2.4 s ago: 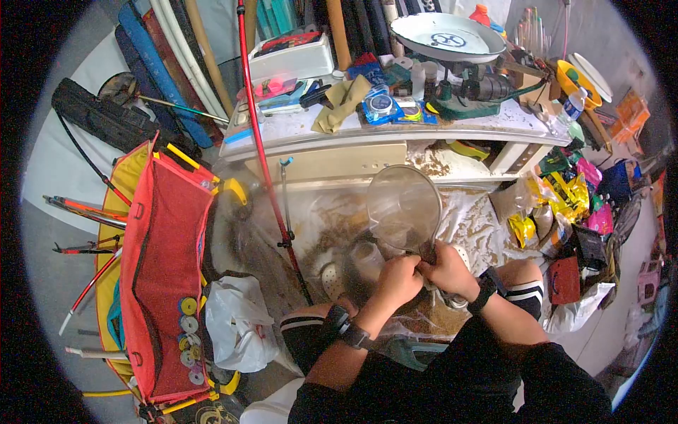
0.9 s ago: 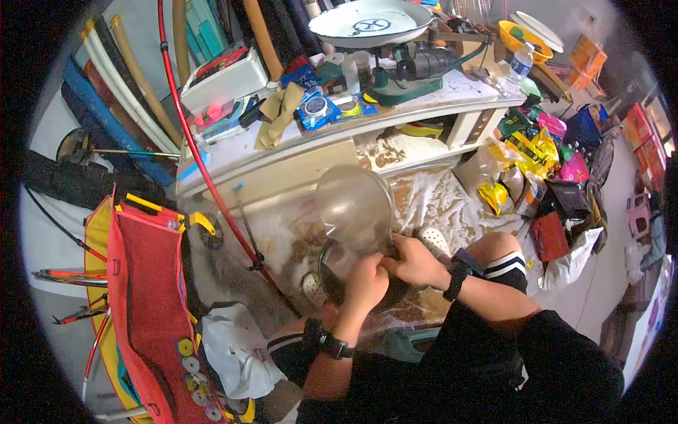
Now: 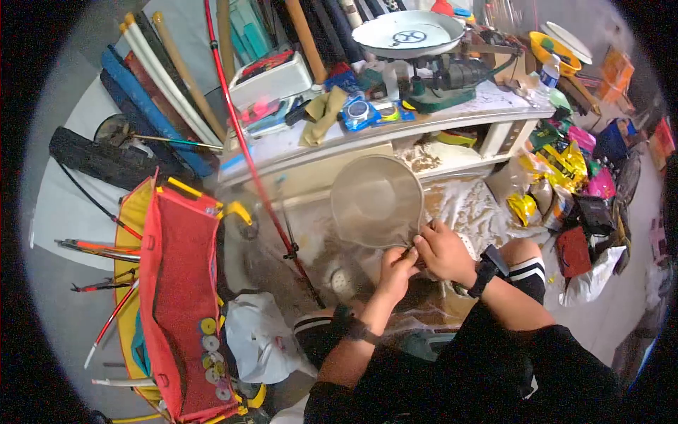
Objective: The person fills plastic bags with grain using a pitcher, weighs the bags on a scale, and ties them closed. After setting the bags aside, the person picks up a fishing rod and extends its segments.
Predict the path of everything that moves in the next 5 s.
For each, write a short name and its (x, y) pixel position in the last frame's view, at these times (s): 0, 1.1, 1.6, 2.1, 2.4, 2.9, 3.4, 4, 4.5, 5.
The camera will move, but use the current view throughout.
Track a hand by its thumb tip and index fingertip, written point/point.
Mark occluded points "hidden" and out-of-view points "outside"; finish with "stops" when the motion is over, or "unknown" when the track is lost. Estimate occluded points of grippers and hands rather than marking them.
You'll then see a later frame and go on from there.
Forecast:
clear plastic pitcher with handle: (378, 204) hidden hidden (398, 202) (398, 197) (388, 187) (387, 181) (379, 184) stops

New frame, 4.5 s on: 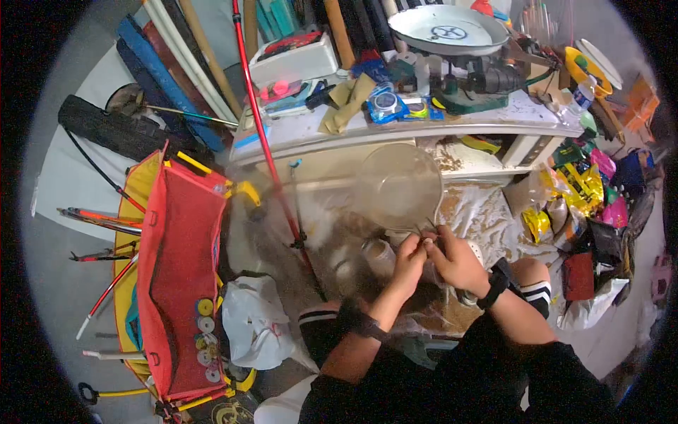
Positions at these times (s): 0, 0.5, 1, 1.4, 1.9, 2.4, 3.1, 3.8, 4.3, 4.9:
clear plastic pitcher with handle: (400, 190) (401, 188) (401, 189) (397, 191) (397, 191) (410, 193) (327, 104) (302, 114) (296, 114) (296, 114)
left hand: (428, 241)/(433, 238) (428, 242)/(433, 238) (427, 241)/(432, 238) (427, 242)/(430, 239) (425, 240)/(430, 239) (434, 242)/(439, 237) (425, 279)/(425, 273) (427, 277)/(430, 269) (430, 284)/(434, 279) (426, 278)/(433, 267)

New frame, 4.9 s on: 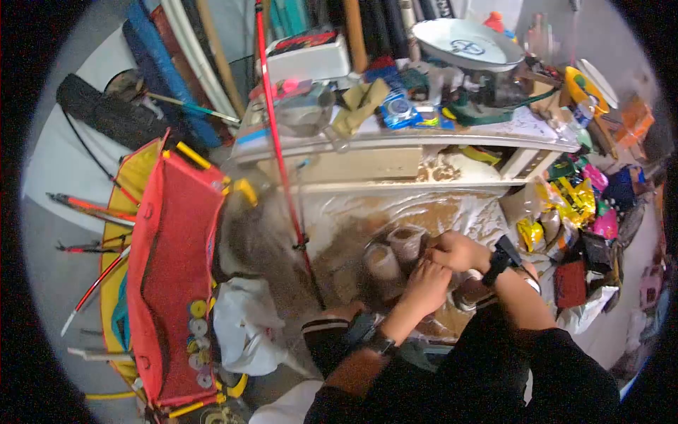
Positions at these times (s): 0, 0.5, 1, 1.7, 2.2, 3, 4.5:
left hand: (439, 280)/(444, 270) (425, 262)/(435, 247) (375, 276)/(377, 267) (347, 391)/(345, 377) (338, 209)/(342, 205) (102, 202)/(105, 199) (97, 180)/(93, 177)
right hand: (433, 253)/(435, 252) (429, 241)/(430, 231) (443, 237)/(438, 224) (471, 275)/(467, 267) (444, 269)/(447, 265) (489, 283)/(491, 278) (517, 292)/(512, 301)

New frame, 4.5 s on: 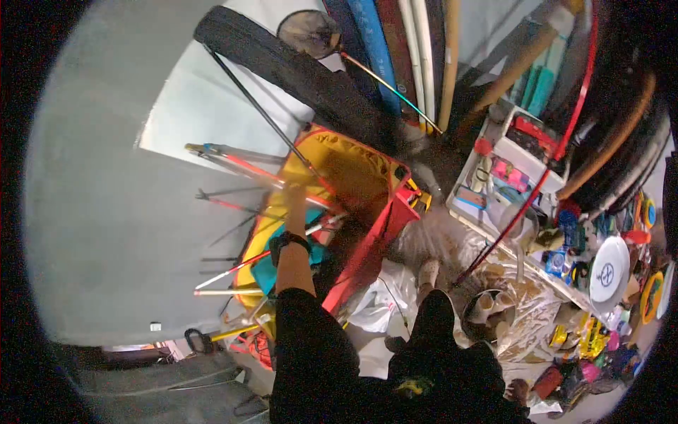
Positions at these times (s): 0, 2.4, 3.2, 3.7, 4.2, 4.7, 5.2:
black and red telescopic fishing rod: (301, 158) (299, 58) (456, 194) (424, 195) (418, 235) (422, 236) (446, 203)
right hand: (519, 379)/(516, 380) (578, 311)/(589, 292) (587, 373)/(594, 370) (579, 399)/(587, 394) (568, 403)/(570, 401) (544, 411)/(547, 407) (525, 402)/(529, 398)

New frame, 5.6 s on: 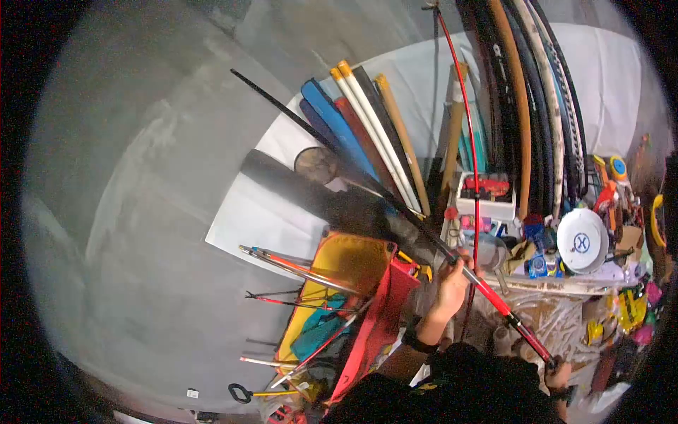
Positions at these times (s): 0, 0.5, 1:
black and red telescopic fishing rod: (418, 225) (436, 266) (464, 258)
left hand: (451, 257)/(463, 255) (411, 236)/(417, 234) (469, 245)/(474, 247)
right hand: (549, 368)/(554, 363) (577, 381)/(579, 386) (552, 351)/(556, 350)

